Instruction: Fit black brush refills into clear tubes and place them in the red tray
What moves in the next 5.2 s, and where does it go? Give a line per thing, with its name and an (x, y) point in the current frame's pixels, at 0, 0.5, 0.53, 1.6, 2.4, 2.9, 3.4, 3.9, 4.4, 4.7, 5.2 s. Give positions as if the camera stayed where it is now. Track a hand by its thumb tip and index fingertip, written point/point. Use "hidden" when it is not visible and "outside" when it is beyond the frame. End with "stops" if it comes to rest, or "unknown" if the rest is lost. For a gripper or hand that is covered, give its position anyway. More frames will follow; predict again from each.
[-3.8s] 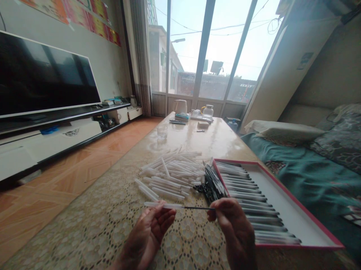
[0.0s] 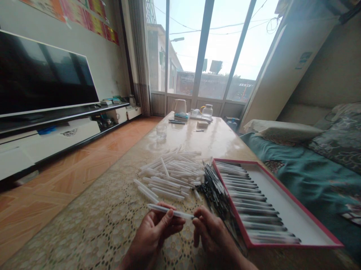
clear plastic tube: (170, 211) (171, 212) (171, 212) (175, 220) (205, 191) (206, 193) (206, 193) (204, 195) (188, 216) (189, 219) (187, 222)
small clear cap: hidden hidden hidden hidden hidden (187, 198) (187, 197) (182, 201) (170, 209) (172, 212) (176, 221)
left hand: (175, 212)/(174, 211) (174, 211)/(173, 211) (174, 210)/(173, 211) (184, 225)/(185, 222) (182, 204)/(190, 207) (183, 197)/(189, 198) (183, 198)/(189, 199) (184, 201)/(185, 203) (173, 206)/(171, 211) (176, 209)/(174, 214) (181, 218)/(180, 221)
right hand: (194, 218)/(194, 229) (196, 217)/(196, 233) (195, 218)/(195, 231) (195, 222)/(191, 225) (210, 204)/(208, 205) (212, 204)/(210, 210) (213, 206)/(209, 208) (212, 207)/(207, 210) (199, 226)/(199, 232) (199, 227)/(201, 234) (197, 228)/(198, 232)

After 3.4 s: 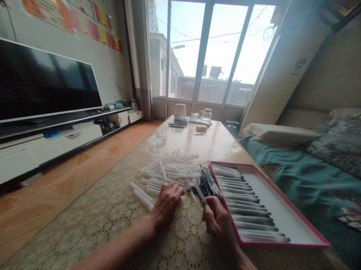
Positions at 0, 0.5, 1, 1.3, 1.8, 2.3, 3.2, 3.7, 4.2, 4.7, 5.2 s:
clear plastic tube: (200, 194) (198, 195) (183, 215) (183, 217) (181, 221) (184, 218) (229, 172) hidden hidden hidden hidden
small clear cap: (183, 197) (177, 201) (166, 208) (167, 211) (170, 218) (172, 214) hidden hidden hidden hidden hidden
left hand: (179, 198)/(184, 200) (179, 200)/(180, 202) (168, 204)/(166, 210) (171, 207)/(169, 212) (176, 216)/(175, 219) (177, 215)/(178, 207) (161, 200)/(161, 197) (157, 198)/(156, 196) (158, 198)/(158, 197) (162, 199)/(162, 201) (174, 212)/(176, 205)
right hand: (206, 206)/(203, 208) (205, 207)/(200, 209) (193, 225)/(193, 230) (193, 225)/(194, 232) (191, 226)/(192, 230) (191, 222)/(195, 232) (237, 176)/(232, 177) (204, 178)/(201, 180) (197, 177)/(194, 177) (198, 177)/(196, 179) (195, 215)/(192, 219)

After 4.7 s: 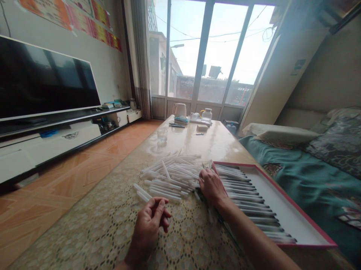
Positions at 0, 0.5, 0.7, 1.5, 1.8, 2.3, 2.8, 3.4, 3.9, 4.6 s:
clear plastic tube: hidden (178, 212) (176, 211) (170, 210) (163, 208) (155, 204) (168, 211) (166, 209) (169, 211) (171, 212)
thin black refill: hidden hidden hidden hidden (216, 196) (198, 206) (189, 212) hidden hidden hidden
small black end plug: hidden hidden hidden hidden hidden hidden hidden (201, 195) (199, 216) (194, 218)
left hand: (168, 201)/(168, 203) (181, 214)/(182, 207) (178, 212)/(182, 208) (173, 208)/(175, 209) (167, 205)/(167, 208) (160, 204)/(161, 205) (173, 210)/(173, 209) (171, 210)/(169, 209) (175, 210)/(173, 209) (175, 212)/(175, 211)
right hand: (202, 177)/(200, 179) (201, 217)/(198, 220) (206, 206)/(204, 209) (216, 210)/(213, 212) (218, 208)/(220, 216) (212, 209)/(209, 208) (202, 216)/(201, 214) (211, 209)/(200, 201) (197, 215)/(198, 215) (195, 219)/(196, 223)

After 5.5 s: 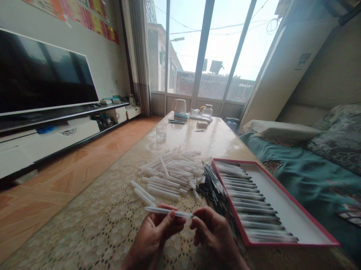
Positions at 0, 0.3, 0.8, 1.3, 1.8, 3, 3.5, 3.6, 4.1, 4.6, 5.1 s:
clear plastic tube: (168, 211) (169, 212) (169, 212) (170, 213) (169, 212) (177, 214) (183, 219) (187, 215) (203, 195) (205, 195) (202, 205)
small black end plug: (193, 216) (194, 216) (194, 217) (193, 218) (194, 218) (202, 219) hidden hidden hidden hidden hidden
small clear cap: hidden hidden hidden hidden hidden hidden hidden hidden hidden (187, 187) (183, 202)
left hand: (175, 213)/(175, 212) (175, 213)/(175, 212) (176, 213)/(176, 212) (176, 212)/(176, 213) (176, 213)/(176, 212) (178, 214)/(178, 213) (186, 222)/(185, 217) (184, 219)/(182, 206) (183, 199)/(190, 201) (184, 194)/(187, 198) (184, 201)/(183, 202)
right hand: (192, 217)/(193, 225) (193, 218)/(193, 224) (194, 218)/(194, 226) (196, 217)/(197, 232) (194, 220)/(194, 227) (202, 217)/(201, 234) (195, 224)/(191, 221) (199, 220)/(195, 223) (211, 209)/(204, 204) (213, 207)/(206, 203) (213, 216)/(203, 212)

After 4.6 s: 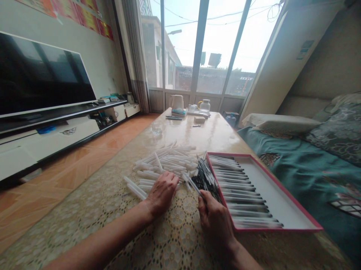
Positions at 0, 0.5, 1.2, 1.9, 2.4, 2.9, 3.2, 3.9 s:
clear plastic tube: (195, 187) (191, 196) (180, 207) (182, 211) (188, 201) (230, 170) (225, 161) hidden
small clear cap: (179, 181) (173, 194) (164, 201) (170, 210) (177, 199) hidden hidden hidden
left hand: (175, 187)/(179, 191) (173, 193)/(173, 194) (169, 200)/(167, 201) (173, 210)/(170, 211) (173, 206)/(172, 190) (171, 204)/(172, 201) (171, 204)/(172, 203) (145, 184)/(143, 182)
right hand: (202, 198)/(196, 195) (200, 206)/(192, 203) (189, 214)/(191, 222) (191, 214)/(196, 225) (198, 204)/(197, 209) (235, 172)/(233, 171) (232, 166)/(229, 168) (185, 192)/(182, 192)

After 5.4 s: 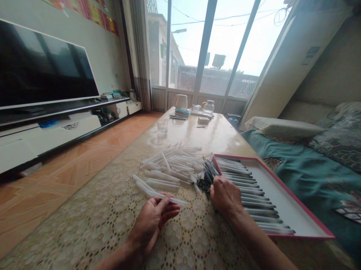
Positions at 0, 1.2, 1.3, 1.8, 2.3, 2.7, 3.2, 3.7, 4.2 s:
clear plastic tube: (169, 199) (177, 205) (171, 199) (172, 204) stops
thin black refill: (213, 178) (198, 211) hidden hidden hidden hidden hidden hidden hidden
small black end plug: hidden hidden hidden (208, 196) (196, 207) stops
left hand: (172, 196)/(171, 198) (178, 203)/(180, 205) (172, 201)/(174, 201) (177, 202)/(177, 203) stops
right hand: (214, 185)/(215, 187) (216, 197)/(204, 199) (219, 191)/(215, 195) (213, 197)/(211, 199) (195, 210)/(195, 211) (194, 208)/(194, 209) (194, 204)/(195, 212) (192, 205)/(193, 214) (194, 206)/(195, 222)

